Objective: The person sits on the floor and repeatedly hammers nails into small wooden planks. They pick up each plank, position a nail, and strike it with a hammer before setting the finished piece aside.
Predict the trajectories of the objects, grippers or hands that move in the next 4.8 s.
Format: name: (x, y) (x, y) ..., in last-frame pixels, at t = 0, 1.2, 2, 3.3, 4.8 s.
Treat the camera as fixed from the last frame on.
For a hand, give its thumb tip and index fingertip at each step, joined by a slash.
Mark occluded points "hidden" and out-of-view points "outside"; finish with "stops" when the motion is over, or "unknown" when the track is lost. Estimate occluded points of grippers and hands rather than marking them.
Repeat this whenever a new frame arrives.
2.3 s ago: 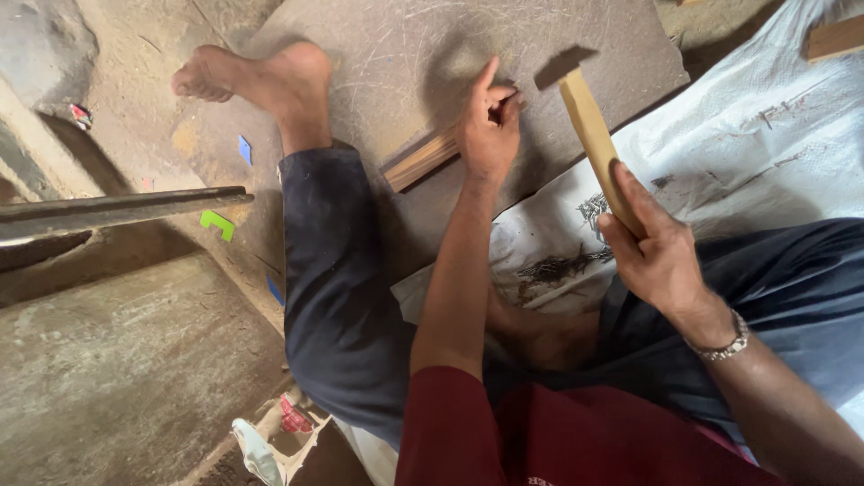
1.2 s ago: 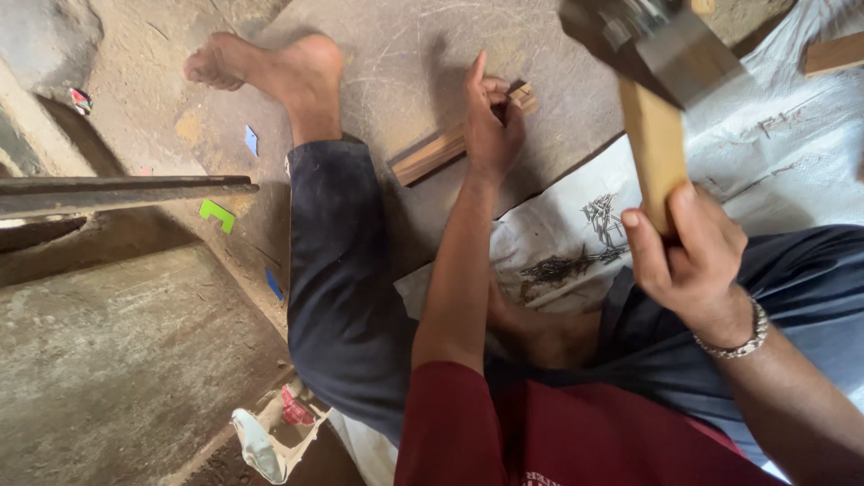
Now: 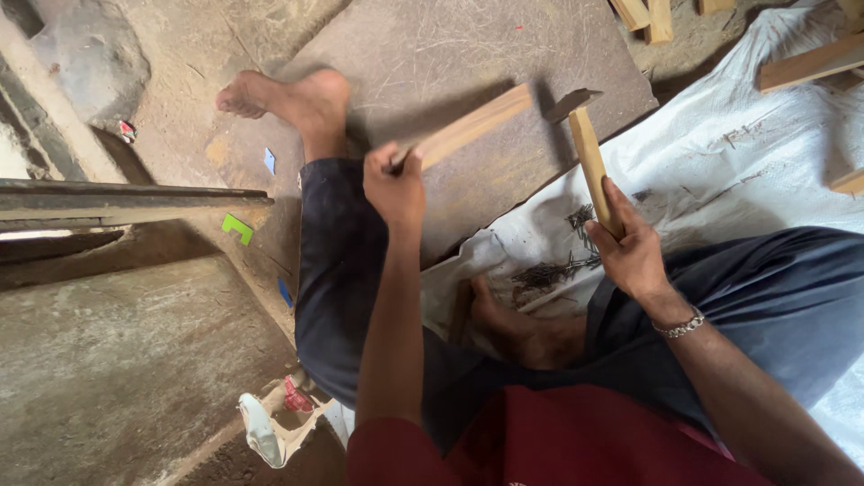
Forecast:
wooden-handled hammer: (589, 155) (561, 167) (580, 158) (532, 130) (595, 157)
dark striped wooden plank: (466, 128) (444, 157) (441, 161) (435, 161) (463, 144)
left hand: (417, 147)/(397, 146) (528, 217)/(527, 214) (497, 109)/(496, 103) (500, 118)/(465, 81) (476, 156)/(441, 115)
right hand: (589, 227)/(612, 181) (581, 237)/(596, 193) (585, 227)/(607, 180) (552, 202)/(559, 154) (589, 216)/(612, 171)

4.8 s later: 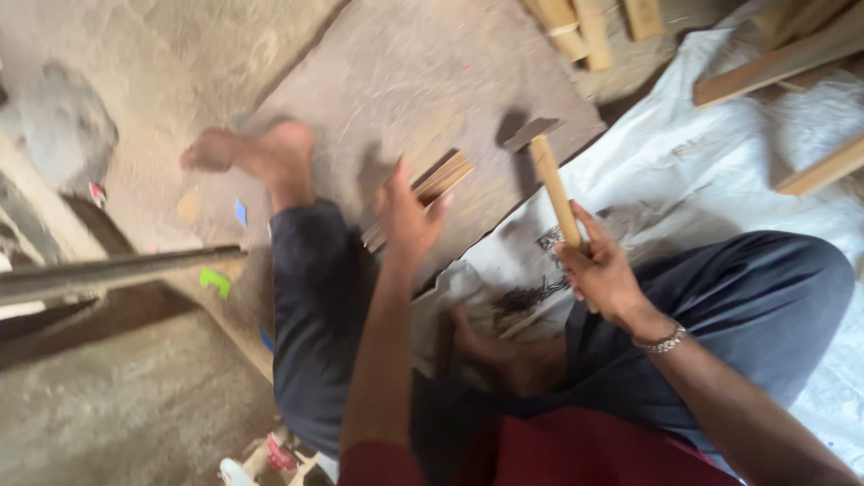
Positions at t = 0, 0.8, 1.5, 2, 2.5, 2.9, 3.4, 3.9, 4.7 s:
wooden-handled hammer: (555, 192) (575, 202) (555, 136) (568, 207) (560, 197) (550, 172) (530, 202) (547, 200) (546, 194)
pale yellow wooden plank: (643, 16) (643, 16) outside (617, 60) (452, 186) (420, 211) (420, 211) (420, 211) (410, 186)
left hand: (444, 199)/(405, 165) outside (686, 5)/(642, 9) (529, 153)/(556, 150) (401, 234)/(393, 208) (549, 313)/(542, 292) (539, 295)/(540, 290) (470, 184)/(469, 177) (467, 148)/(466, 138)
right hand: (557, 249)/(574, 202) (571, 227)/(577, 191) (562, 230)/(562, 201) (559, 228)/(564, 190) (560, 251)/(573, 205) (554, 236)/(567, 186) (544, 263)/(552, 215) (552, 252)/(562, 207) (551, 245)/(560, 202)

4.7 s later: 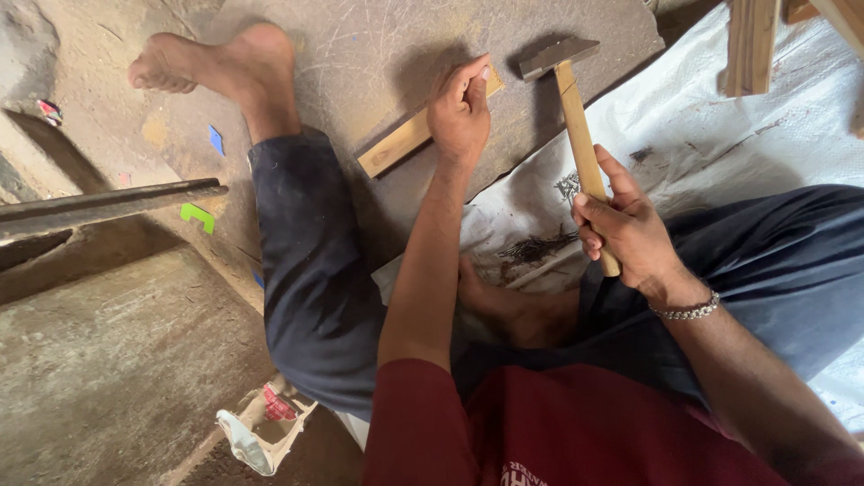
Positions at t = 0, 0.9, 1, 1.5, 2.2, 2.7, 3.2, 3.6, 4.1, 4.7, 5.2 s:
wooden-handled hammer: (579, 138) (536, 102) (542, 98) (571, 149) (589, 127) (565, 110) (556, 147) (581, 143) (576, 135) (572, 129) (538, 93)
pale yellow wooden plank: (416, 131) (401, 143) (407, 142) (407, 150) (434, 97) (425, 127) (425, 127) (425, 127) (415, 132) (410, 133) (402, 130)
left hand: (485, 70)/(485, 57) (489, 82)/(442, 40) (483, 88)/(438, 43) (474, 100)/(450, 55) (378, 128)/(355, 124) (549, 259)/(542, 234) (552, 245)/(553, 240) (510, 184)/(504, 161) (476, 64)/(475, 51) (473, 67)/(473, 55) (473, 69)/(430, 33)
right hand: (578, 202)/(593, 147) (563, 197)/(578, 143) (564, 202)/(587, 153) (584, 224)/(598, 170) (586, 202)/(612, 143) (569, 180)/(597, 119) (567, 210)/(590, 153) (576, 207)/(598, 149) (576, 206)/(601, 149) (573, 207)/(599, 150) (552, 187)/(573, 135)

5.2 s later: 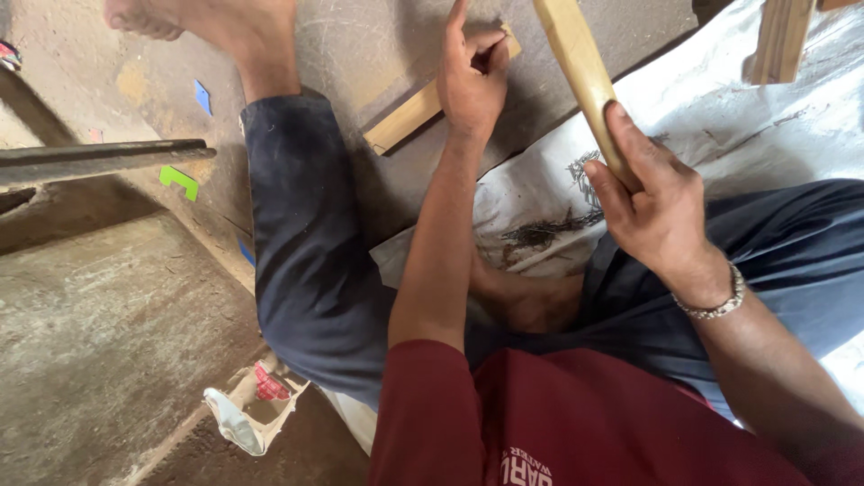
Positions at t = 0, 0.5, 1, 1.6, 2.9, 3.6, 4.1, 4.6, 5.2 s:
wooden-handled hammer: (583, 68) (647, 57) (599, 110) (632, 108) (613, 121) (602, 132) (568, 123) (574, 120) (610, 122)
pale yellow wooden plank: (427, 101) (428, 105) (425, 111) (536, 25) outside hidden hidden hidden hidden
orange-brown grained wooden plank: hidden hidden hidden outside outside (449, 105) stops
left hand: (503, 41)/outside (489, 54)/(448, 5) (483, 59)/(450, 10) (540, 27)/outside outside (419, 171)/(403, 162) (541, 254)/(552, 238) (551, 240)/(548, 235) (509, 137)/(511, 124)
right hand: (587, 168)/(618, 114) (615, 159)/(663, 105) (599, 188)/(620, 127) (621, 178)/(640, 120) (606, 179)/(619, 126) (589, 202)/(623, 141) (567, 199)/(597, 137) (574, 201)/(602, 139) (595, 193)/(631, 132)

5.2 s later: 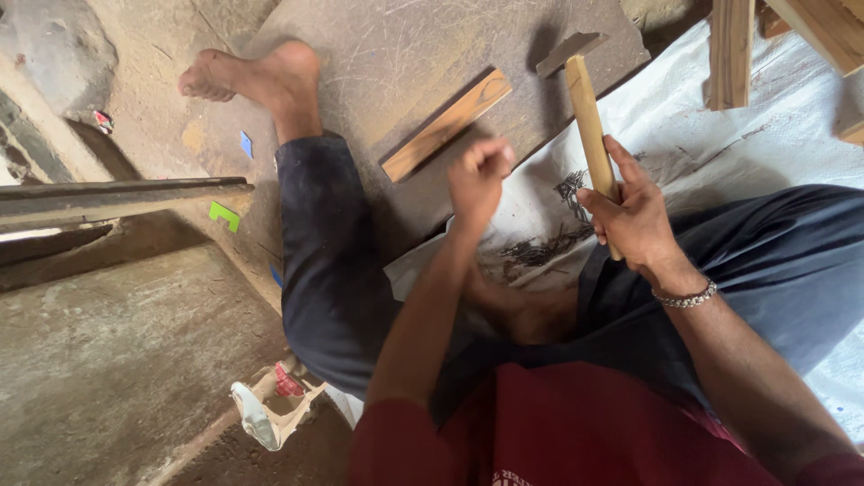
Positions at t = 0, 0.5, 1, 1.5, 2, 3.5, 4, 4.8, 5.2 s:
wooden-handled hammer: (589, 132) (589, 126) (582, 122) (537, 105) (600, 111) (587, 144) (576, 145) stops
orange-brown grained wooden plank: (447, 126) (432, 136) (429, 136) (426, 135) (432, 134) (448, 115) (432, 150) stops
left hand: (505, 153)/(506, 142) (492, 79)/(493, 67) (495, 79)/(497, 66) (495, 82)/(466, 49) (487, 91)/(459, 48) (445, 149)/(431, 117) (531, 254)/(534, 242) (540, 225)/(531, 219) (507, 164)/(505, 147)
right hand: (580, 195)/(611, 141) (579, 190)/(608, 136) (576, 188)/(607, 127) (547, 183)/(559, 131) (576, 182)/(592, 169) (578, 213)/(604, 159) stops

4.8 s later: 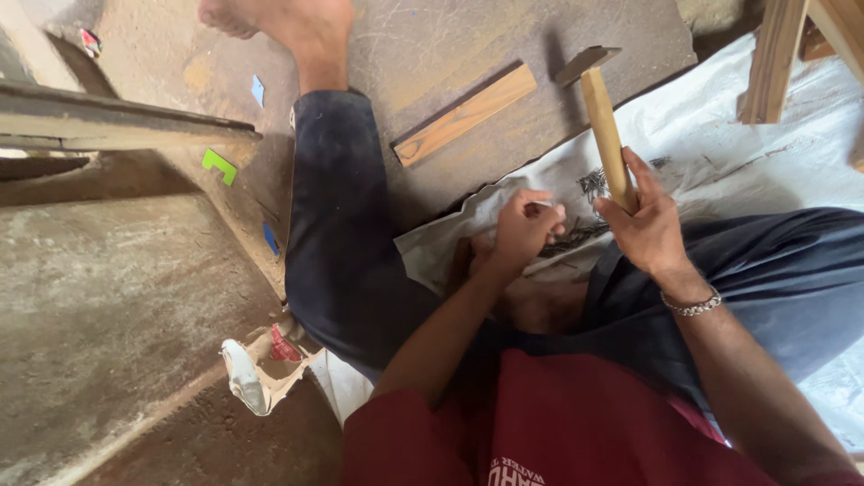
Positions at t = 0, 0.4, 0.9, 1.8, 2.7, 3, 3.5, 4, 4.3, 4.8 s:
wooden-handled hammer: (605, 132) (611, 128) (608, 127) (599, 125) (665, 45) (565, 86) (603, 145) hidden hidden hidden
orange-brown grained wooden plank: (464, 115) (464, 115) (455, 121) (451, 120) (457, 121) (454, 126) (488, 105) outside outside outside
left hand: (560, 209)/(551, 202) (543, 141)/(542, 123) (518, 75)/(517, 61) (523, 72)/(522, 58) (514, 84)/(484, 34) (509, 88)/(483, 34) (483, 96)/(465, 66) outside outside outside
right hand: (599, 203)/(633, 152) (602, 199)/(634, 146) (597, 198)/(631, 146) (590, 193)/(623, 141) (627, 158)/(675, 99) (585, 175)/(599, 123) (607, 197)/(607, 158) (650, 63)/(631, 42) (638, 28)/(612, 15) outside

